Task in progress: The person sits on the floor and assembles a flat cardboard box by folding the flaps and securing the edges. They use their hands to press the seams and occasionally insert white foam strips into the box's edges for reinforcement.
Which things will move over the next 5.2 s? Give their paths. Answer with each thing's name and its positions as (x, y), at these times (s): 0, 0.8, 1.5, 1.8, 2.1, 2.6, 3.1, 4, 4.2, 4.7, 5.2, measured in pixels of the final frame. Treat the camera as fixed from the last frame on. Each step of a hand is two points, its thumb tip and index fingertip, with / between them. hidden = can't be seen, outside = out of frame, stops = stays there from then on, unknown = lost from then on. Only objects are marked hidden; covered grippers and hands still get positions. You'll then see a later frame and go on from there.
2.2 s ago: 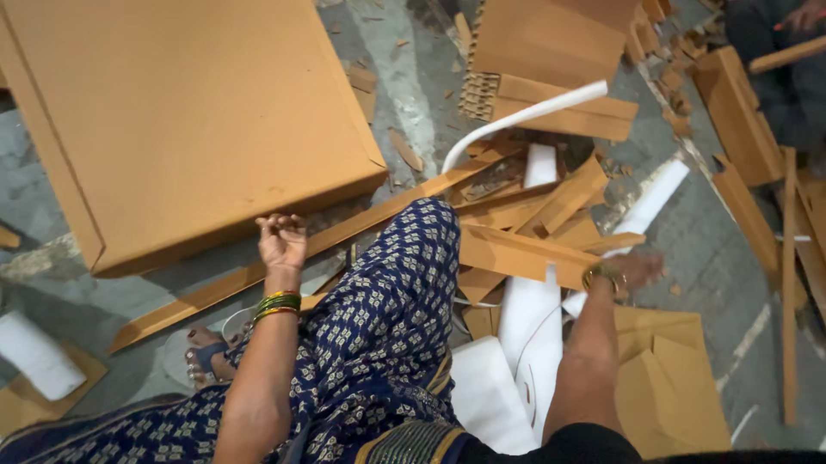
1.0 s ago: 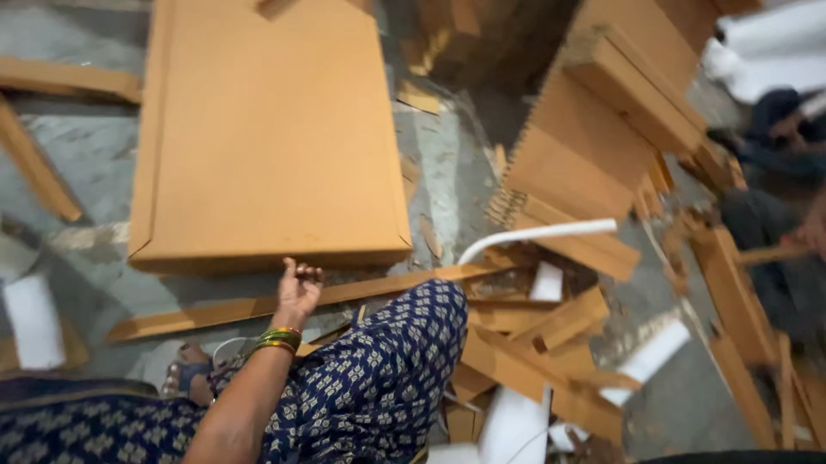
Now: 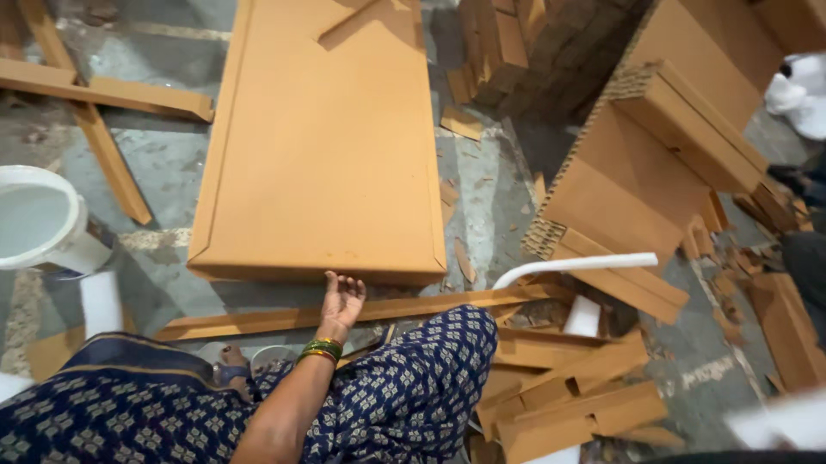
long straight white foam strip: (781, 423) (419, 159) (405, 154) (411, 152) (424, 140) (438, 145) (415, 166) (416, 165) (416, 165) (416, 165) (437, 149)
left hand: (326, 266)/(335, 272) (337, 265)/(337, 264) (343, 262)/(347, 268) (342, 259)/(350, 265) (347, 260)/(353, 267) (338, 261)/(348, 266) (336, 263)/(346, 273) (332, 268)/(339, 275) (321, 280)/(319, 282) (331, 278)/(322, 245) (343, 272)/(334, 245)
right hand: (625, 276)/(638, 246) (465, 249)/(436, 239) (436, 251)/(425, 250) (433, 250)/(424, 249) (442, 249)/(441, 235) (428, 253)/(444, 238) (410, 266)/(430, 254) (386, 261)/(401, 231) (345, 287)/(349, 245) (349, 279)/(357, 242) (403, 233)/(430, 200)

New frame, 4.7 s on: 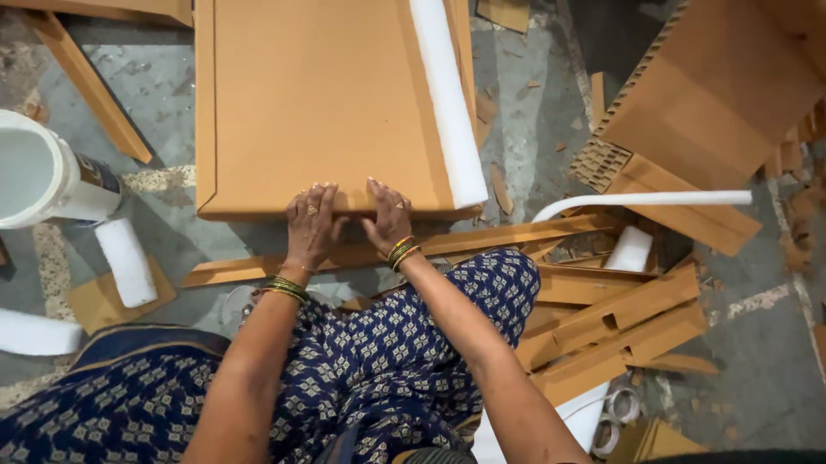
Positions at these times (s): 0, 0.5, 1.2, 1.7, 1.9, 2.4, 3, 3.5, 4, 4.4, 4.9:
long straight white foam strip: (447, 90) (471, 70) outside (790, 271) (790, 271) (790, 271) (790, 271) (790, 271) (790, 271) (790, 271) hidden
left hand: (345, 221)/(333, 185) (358, 215)/(347, 186) (360, 215)/(345, 191) (352, 222)/(346, 202) (352, 223)/(345, 201) (363, 219)/(349, 198) (357, 219)/(348, 203) (351, 215)/(348, 201) (348, 203)/(342, 200) (356, 214)/(344, 202) (353, 221)/(343, 207)
right hand: (365, 221)/(372, 181) (424, 172)/(458, 133) (695, 213)/(752, 206) (372, 231)/(368, 198) (371, 230)/(367, 193) (355, 215)/(348, 212) (357, 222)/(357, 221) (360, 226)/(364, 239) (363, 217)/(360, 216) (362, 218)/(365, 229) (373, 223)/(378, 239)

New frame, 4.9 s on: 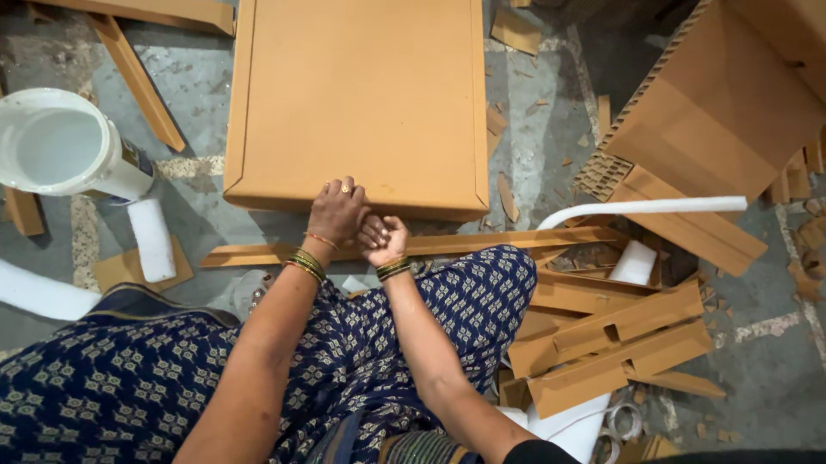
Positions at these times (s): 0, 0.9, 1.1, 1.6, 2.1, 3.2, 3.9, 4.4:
right hand: (384, 217)/(389, 232) (379, 217)/(386, 235) (380, 217)/(382, 233) (373, 213)/(376, 223) (371, 221)/(375, 227) (381, 218)/(385, 230) (376, 218)/(374, 216) (379, 219)/(385, 232)

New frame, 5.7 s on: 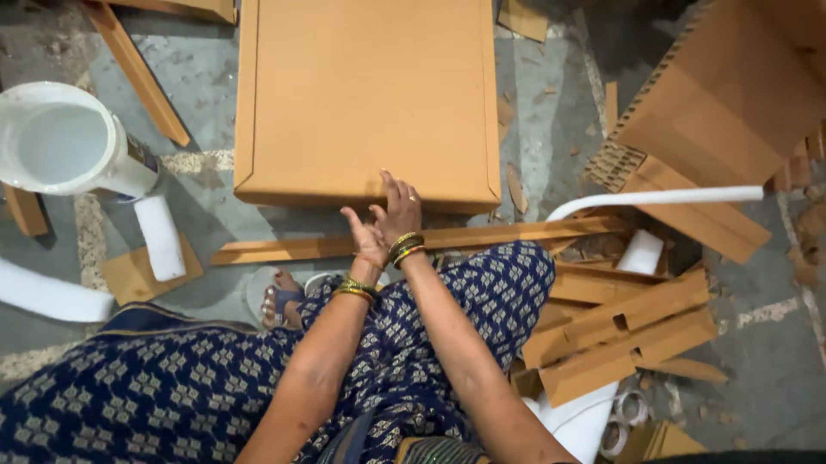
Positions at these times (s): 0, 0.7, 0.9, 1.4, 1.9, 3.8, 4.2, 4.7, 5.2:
left hand: (342, 210)/(374, 215) (362, 211)/(383, 203) (353, 216)/(383, 210) (360, 211)/(380, 213) (361, 217)/(380, 211) (327, 158)/(329, 152) (369, 180)/(363, 183) (356, 157)/(351, 171) (391, 162)/(423, 166)
right hand: (371, 208)/(382, 170) (382, 205)/(382, 180) (387, 212)/(389, 185) (387, 210)/(391, 178) (409, 187)/(415, 172) (581, 201)/(556, 184) (583, 202)/(560, 185) (536, 186)/(535, 200) (533, 184)/(532, 196)

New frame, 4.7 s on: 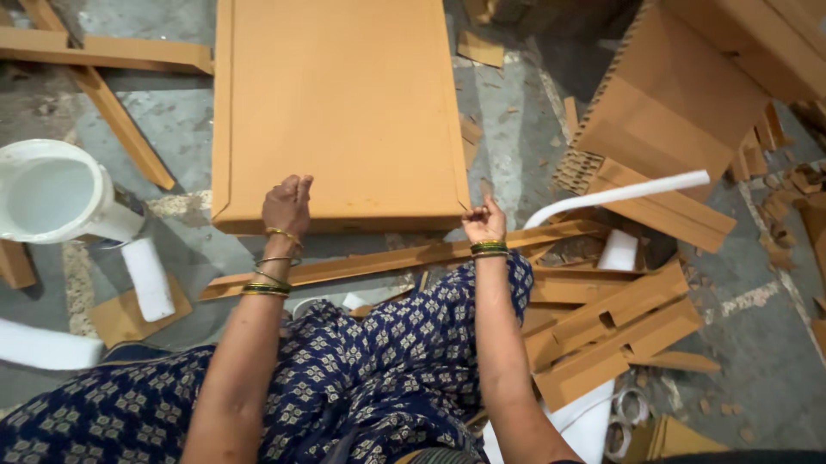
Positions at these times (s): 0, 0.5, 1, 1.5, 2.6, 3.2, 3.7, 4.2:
left hand: (308, 178)/(306, 193) (330, 174)/(363, 177) (352, 170)/(361, 189) (401, 245)/(413, 204) (381, 221)/(382, 220) (390, 233)/(385, 230) (408, 234)/(399, 251) (415, 235)/(406, 232)
right hand: (490, 193)/(490, 207) (486, 191)/(486, 203) (484, 191)/(486, 205) (496, 189)/(494, 198) (419, 203)/(397, 191) (405, 219)/(415, 193) (420, 212)/(416, 198) (428, 208)/(428, 201)

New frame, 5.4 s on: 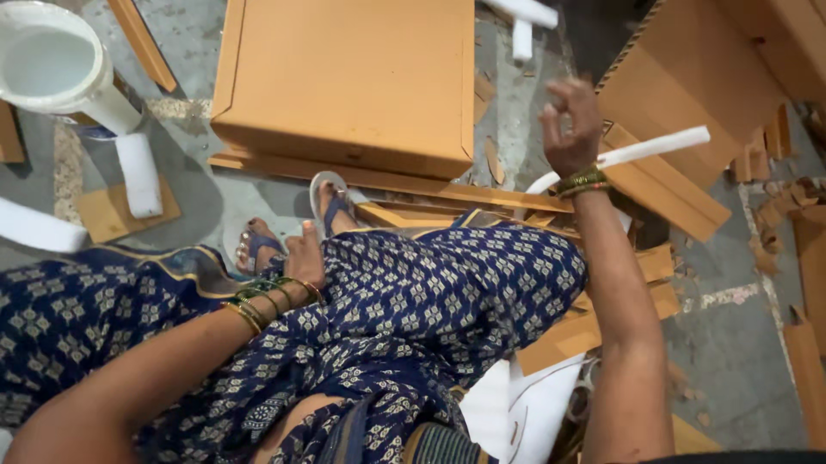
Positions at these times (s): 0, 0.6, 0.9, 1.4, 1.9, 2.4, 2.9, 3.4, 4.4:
left hand: (305, 222)/(303, 246) (328, 252)/(315, 251) (361, 251)/(347, 230) (347, 228)/(347, 233) (351, 268)/(361, 276) (359, 173)/(362, 150) (371, 172)/(373, 167) (369, 180)/(380, 196) (337, 173)/(332, 178)
right hand: (551, 110)/(551, 89) (375, 97)/(359, 58) (351, 144)/(331, 107) (362, 147)/(345, 112) (371, 157)/(353, 124) (380, 120)/(379, 108) (409, 132)/(399, 129) (366, 142)/(358, 131) (355, 150)/(354, 139)

